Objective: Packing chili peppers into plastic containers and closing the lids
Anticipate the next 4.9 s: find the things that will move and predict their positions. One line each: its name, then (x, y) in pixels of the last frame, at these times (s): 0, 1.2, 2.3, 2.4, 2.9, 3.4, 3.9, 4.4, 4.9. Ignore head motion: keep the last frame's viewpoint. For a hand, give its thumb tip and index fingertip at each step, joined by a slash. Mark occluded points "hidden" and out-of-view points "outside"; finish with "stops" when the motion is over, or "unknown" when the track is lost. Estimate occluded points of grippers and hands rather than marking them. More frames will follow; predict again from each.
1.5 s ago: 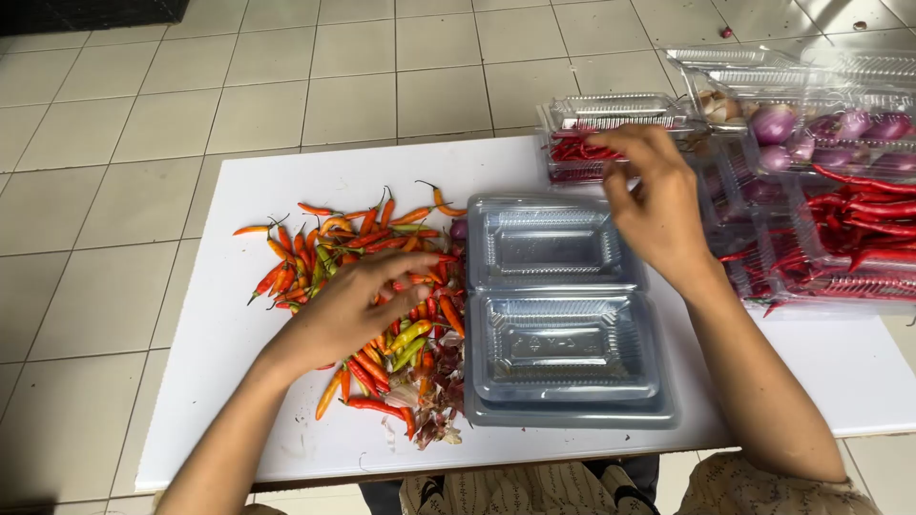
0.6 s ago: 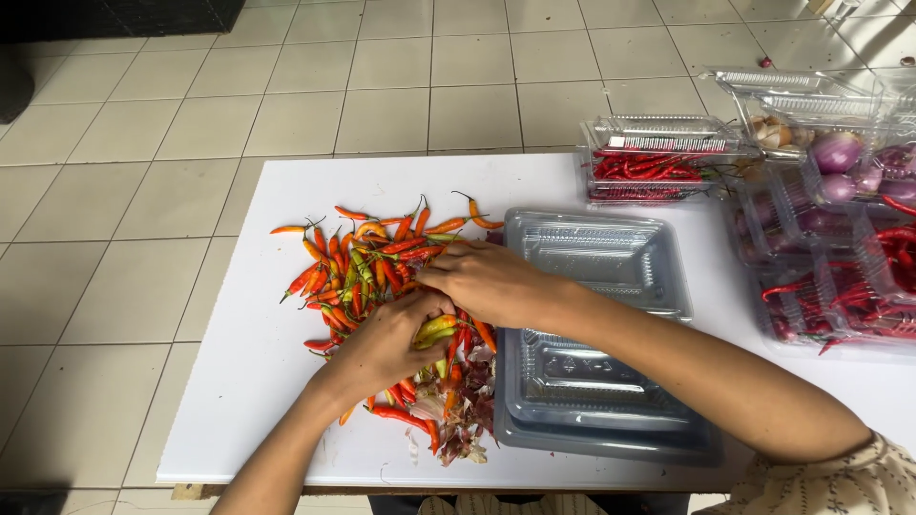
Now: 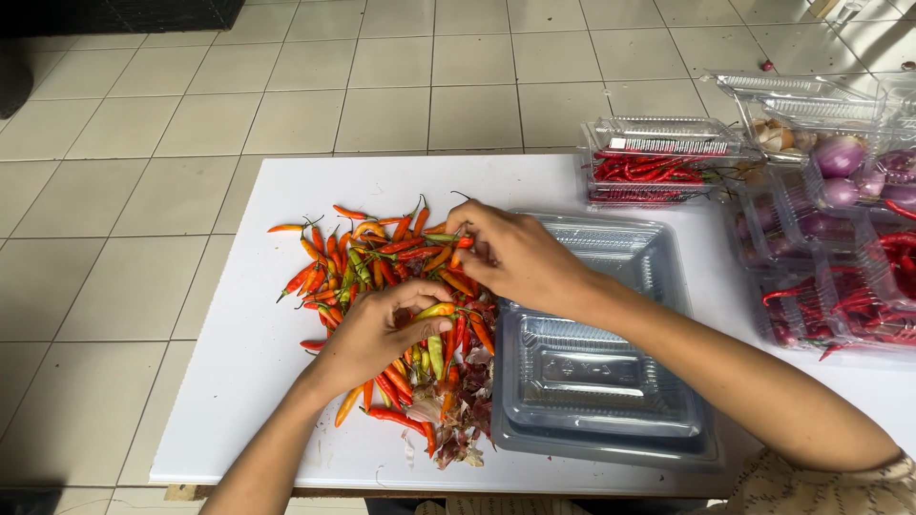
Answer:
orange-red chili pepper: (461, 249) (543, 342) hidden hidden hidden hidden hidden (563, 338) (563, 338)
yellow chili pepper: (437, 309) (468, 306) (558, 344) (566, 336) (562, 343) (559, 348) (568, 341) (556, 337) (569, 341)
small light green chili pepper: (426, 316) (458, 315) (560, 357) (558, 353) (557, 354) (560, 369) (561, 370) (565, 367) (558, 356)
left hand: (446, 323)/(451, 296) (465, 334)/(468, 297) (553, 367)/(561, 333) (549, 360)/(561, 325) (538, 357)/(557, 333) (539, 359)/(554, 343) (548, 364)/(555, 337) (556, 376)/(561, 326) (550, 363)/(563, 328)
right hand: (470, 258)/(453, 229) (601, 365)/(559, 357) (575, 361)/(563, 338) (587, 359)/(574, 338) (581, 364)/(558, 345) (585, 366)/(580, 362) (611, 368)/(570, 345) (639, 378)/(568, 342) (650, 365)/(571, 342)

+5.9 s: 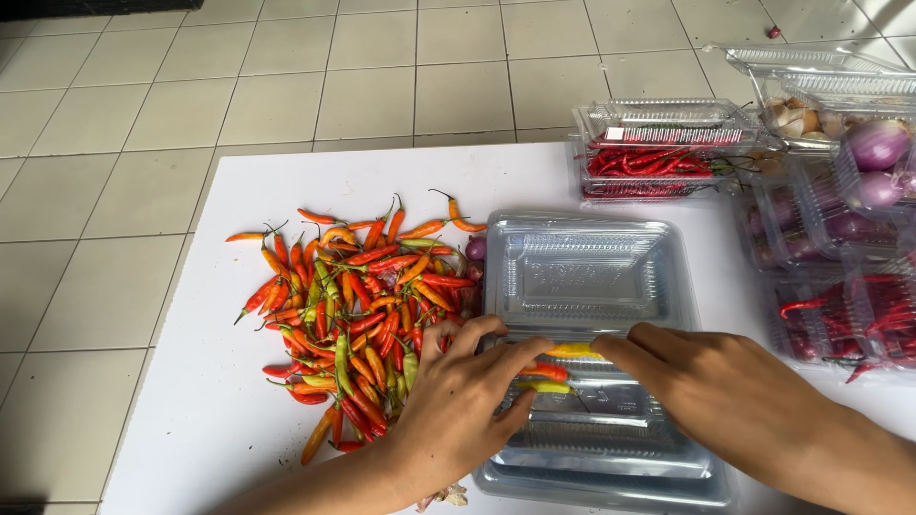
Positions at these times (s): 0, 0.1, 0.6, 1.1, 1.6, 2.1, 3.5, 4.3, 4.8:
yellow chili pepper: (571, 351) (567, 354) (543, 367) (542, 363) (527, 362) hidden hidden (528, 360) (528, 360)
small red chili pepper: hidden hidden hidden hidden hidden hidden (462, 391) (527, 400) (545, 397)
orange chili pepper: hidden hidden hidden hidden hidden hidden (409, 345) (490, 369) (519, 398)
left hand: (532, 393)/(548, 344) (533, 391)/(549, 344) (541, 395)/(542, 356) (535, 385)/(522, 391) (428, 337)/(442, 327) (340, 361)/(394, 358) (395, 336)/(390, 346) (471, 388)/(492, 369) (550, 443)/(533, 422)
right hand: (692, 385)/(597, 346) (672, 388)/(590, 351) (636, 402)/(550, 356) (553, 398)/(569, 384) (541, 407)/(550, 377) (466, 382)/(454, 391) (489, 380)/(462, 361) (563, 430)/(546, 412) (587, 412)/(573, 400)

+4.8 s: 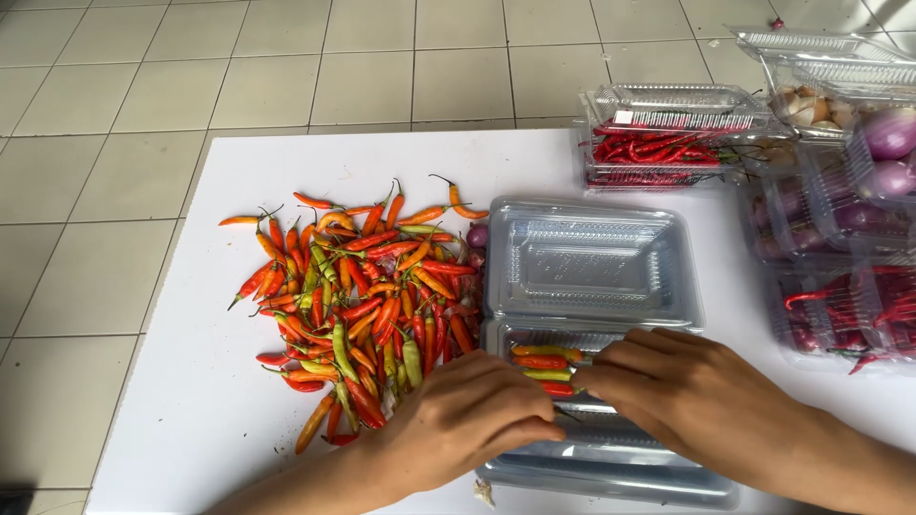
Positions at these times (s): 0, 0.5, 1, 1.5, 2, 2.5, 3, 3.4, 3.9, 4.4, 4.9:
orange chili pepper: (527, 389) (554, 417) (556, 416) (555, 416) (551, 415) (548, 388) (555, 391) (545, 391) stops
long light green chili pepper: hidden hidden hidden hidden hidden hidden hidden hidden hidden (366, 344) (348, 320)
left hand: (563, 435)/(546, 413) (536, 410)/(555, 370) (543, 413)/(551, 397) (542, 460)/(536, 416) (538, 502)/(531, 404) (533, 500)/(540, 411) (534, 477)/(542, 401) (526, 476)/(532, 410) (339, 329)/(387, 319) (349, 350)/(368, 336) (344, 337)/(363, 319)
right hand: (597, 403)/(583, 391) (580, 412)/(568, 359) (581, 402)/(571, 378) (568, 412)/(566, 389) (566, 419)/(567, 392) (559, 396)/(580, 390) (569, 392)/(555, 370) (575, 376)/(551, 354) (536, 393)/(532, 373) (443, 316)/(419, 327) (399, 324)/(382, 311)

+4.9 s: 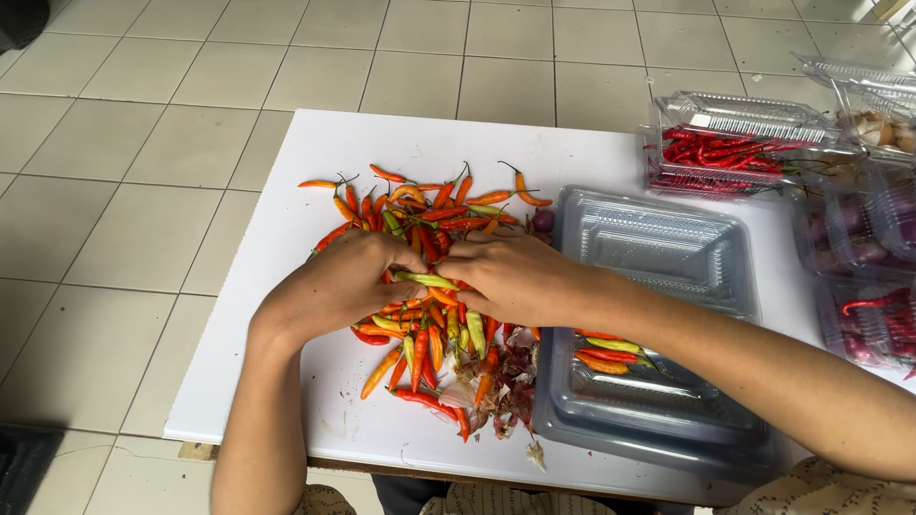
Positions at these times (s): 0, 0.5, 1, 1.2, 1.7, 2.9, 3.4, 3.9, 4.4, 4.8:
long light green chili pepper: (426, 280) (422, 266) (461, 250) (521, 277) (603, 343) (629, 363) (624, 368) (636, 374) (636, 374) (627, 376)
red chili pepper with green stem: hidden hidden (529, 268) (619, 297) (674, 341) (612, 389) stops
left hand: (422, 294)/(437, 282) (421, 281)/(430, 267) (439, 262)/(458, 233) (515, 292)/(521, 277) (586, 367)/(583, 347) (592, 381)/(613, 372) (590, 388)/(603, 382) (596, 399)/(610, 351) (605, 417)/(617, 377) (608, 417)/(609, 374)
right hand: (464, 294)/(447, 281) (465, 286)/(459, 280) (547, 284)/(508, 251) (636, 318)/(613, 287) (677, 360)/(668, 336) (628, 394)/(612, 373) (621, 396)/(617, 392) (634, 354)/(625, 338) (625, 374)/(616, 352) (623, 390)/(617, 376)

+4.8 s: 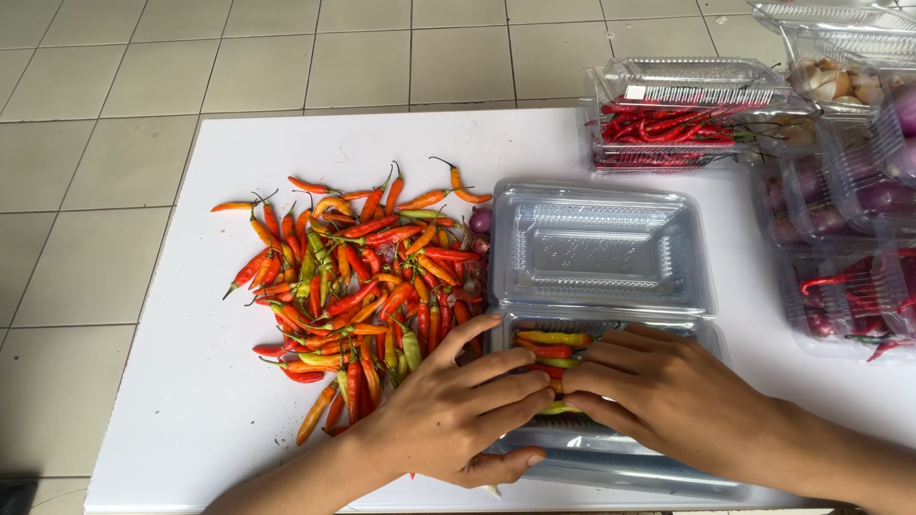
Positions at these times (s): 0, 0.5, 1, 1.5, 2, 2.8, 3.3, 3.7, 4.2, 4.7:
short orange-red chili pepper: hidden hidden hidden hidden hidden hidden hidden (376, 316) (532, 329) (637, 352)
curved red chili pepper: hidden hidden hidden hidden hidden hidden hidden hidden (388, 308) (482, 313)
left hand: (546, 449)/(549, 396) (544, 450)/(545, 409) (540, 442)/(552, 389) (543, 443)/(546, 386) (538, 465)/(543, 409) (365, 291)/(375, 295) (355, 316)/(361, 307) (365, 325)/(361, 317) (393, 322)/(370, 329) (495, 332)/(497, 304)
right hand: (568, 409)/(563, 392) (567, 409)/(564, 401) (593, 391)/(579, 378) (574, 372)/(562, 349) (575, 411)/(565, 396) (476, 373)/(480, 364) (412, 301)/(385, 290) (409, 304)/(396, 283) (553, 335)/(543, 298) (642, 368)/(622, 342)

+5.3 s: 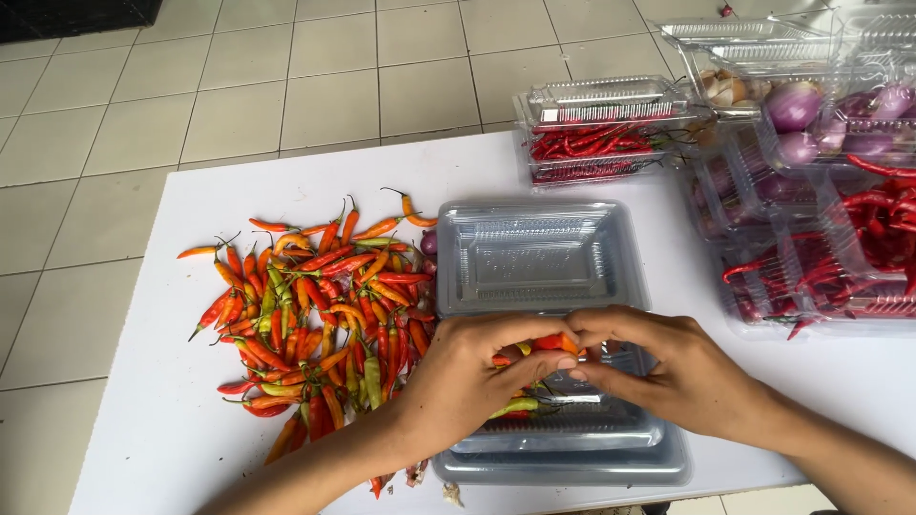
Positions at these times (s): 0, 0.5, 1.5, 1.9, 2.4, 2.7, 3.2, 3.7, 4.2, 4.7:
slender orange chili pepper: (570, 345) (566, 367) (565, 361) (578, 362) (579, 369) (580, 367) (565, 367) (563, 360) (569, 361) (573, 359)
curved red chili pepper: (548, 342) (544, 314) (569, 378) (582, 381) (576, 384) (577, 382) (569, 381) (562, 378) (564, 378) (570, 371)
left hand: (570, 364)/(576, 337) (538, 335)/(562, 289) (549, 355)/(556, 354) (561, 378)/(576, 358) (559, 400)/(559, 374) (559, 373)/(555, 367) (511, 376)/(543, 368) (514, 371)/(546, 358) (516, 368)/(549, 355) (550, 376)/(557, 355)
right hand: (578, 381)/(567, 324) (584, 385)/(571, 362) (587, 391)/(594, 376) (589, 396)/(584, 370) (598, 374)/(593, 351) (593, 390)/(578, 350) (575, 372)/(587, 355) (571, 366)/(583, 353) (584, 386)/(584, 363) (592, 374)/(599, 368)

